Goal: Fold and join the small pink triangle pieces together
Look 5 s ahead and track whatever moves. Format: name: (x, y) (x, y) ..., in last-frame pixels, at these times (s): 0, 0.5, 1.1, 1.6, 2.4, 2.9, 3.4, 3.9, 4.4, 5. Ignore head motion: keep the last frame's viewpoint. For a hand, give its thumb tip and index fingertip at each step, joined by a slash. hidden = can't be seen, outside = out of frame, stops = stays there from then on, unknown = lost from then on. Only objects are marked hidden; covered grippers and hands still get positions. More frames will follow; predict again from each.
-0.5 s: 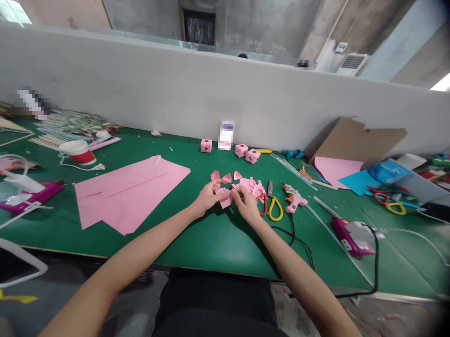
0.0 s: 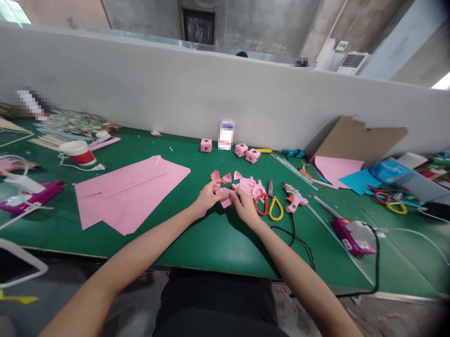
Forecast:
small folded pink paper piece: (225, 198) (225, 195) (226, 194) (227, 201) (228, 201) (226, 200) (227, 187) (226, 187) (229, 195) (228, 197)
left hand: (231, 194)/(228, 183) (229, 192)/(225, 182) (229, 194)/(226, 184) (230, 194)/(226, 185) (231, 194)/(225, 183) (228, 192)/(224, 183) (229, 191)/(224, 182) (223, 187)/(216, 175) (227, 189)/(219, 178) (227, 190)/(221, 177)
right hand: (231, 192)/(233, 201) (230, 193)/(232, 202) (230, 192)/(231, 198) (231, 193)/(232, 198) (231, 193)/(231, 196) (231, 194)/(233, 199) (231, 192)/(233, 196) (233, 190)/(232, 185) (233, 192)/(229, 187) (230, 194)/(228, 191)

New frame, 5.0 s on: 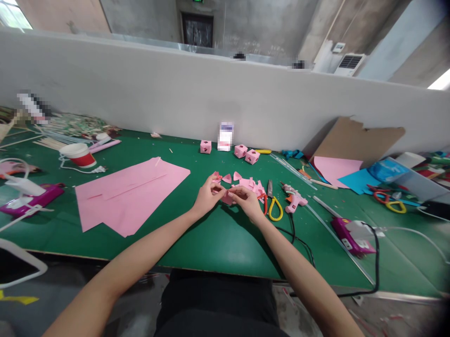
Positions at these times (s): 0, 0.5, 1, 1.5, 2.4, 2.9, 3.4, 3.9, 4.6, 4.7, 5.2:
left hand: (226, 190)/(221, 178) (229, 192)/(223, 181) (228, 191)/(221, 180) (229, 192)/(222, 181) (230, 194)/(224, 183) (229, 191)/(222, 180) (229, 192)/(222, 182) (223, 184)/(218, 179) (226, 188)/(221, 180) (226, 189)/(221, 180) (232, 198)/(229, 187)
right hand: (229, 194)/(228, 192) (227, 197)/(228, 198) (228, 198)/(226, 198) (229, 196)/(229, 198) (229, 196)/(230, 199) (229, 196)/(228, 199) (229, 195)/(231, 203) (226, 199)/(222, 197) (224, 198)/(225, 200) (223, 198)/(224, 201) (223, 202)/(226, 205)

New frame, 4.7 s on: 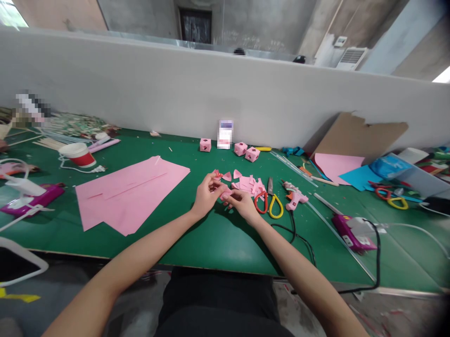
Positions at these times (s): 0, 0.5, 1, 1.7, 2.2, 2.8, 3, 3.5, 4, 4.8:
left hand: (226, 186)/(221, 178) (232, 195)/(229, 184) (229, 188)/(223, 180) (228, 188)/(222, 178) (228, 188)/(222, 178) (229, 190)/(223, 180) (230, 192)/(225, 181) (228, 192)/(223, 181) (227, 190)/(219, 178) (227, 187)/(218, 177)
right hand: (223, 196)/(224, 199) (223, 200)/(226, 203) (226, 195)/(223, 198) (230, 191)/(228, 194) (233, 189)/(230, 190) (233, 189)/(233, 193) (234, 189)/(235, 194) (228, 192)/(229, 199) (227, 193)/(228, 201) (228, 193)/(230, 197)

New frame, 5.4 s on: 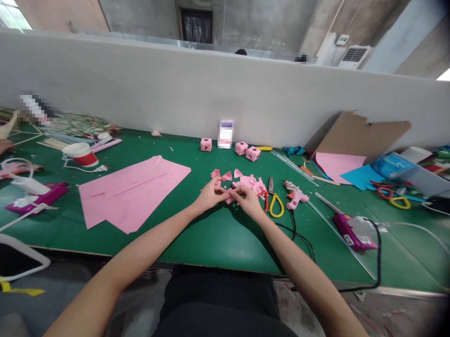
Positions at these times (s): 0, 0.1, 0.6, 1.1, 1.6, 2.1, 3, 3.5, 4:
left hand: (233, 195)/(226, 182) (233, 195)/(227, 182) (232, 196)/(227, 183) (232, 196)/(227, 182) (232, 193)/(226, 182) (232, 195)/(228, 184) (229, 192)/(224, 179) (227, 186)/(220, 177) (230, 191)/(226, 181)

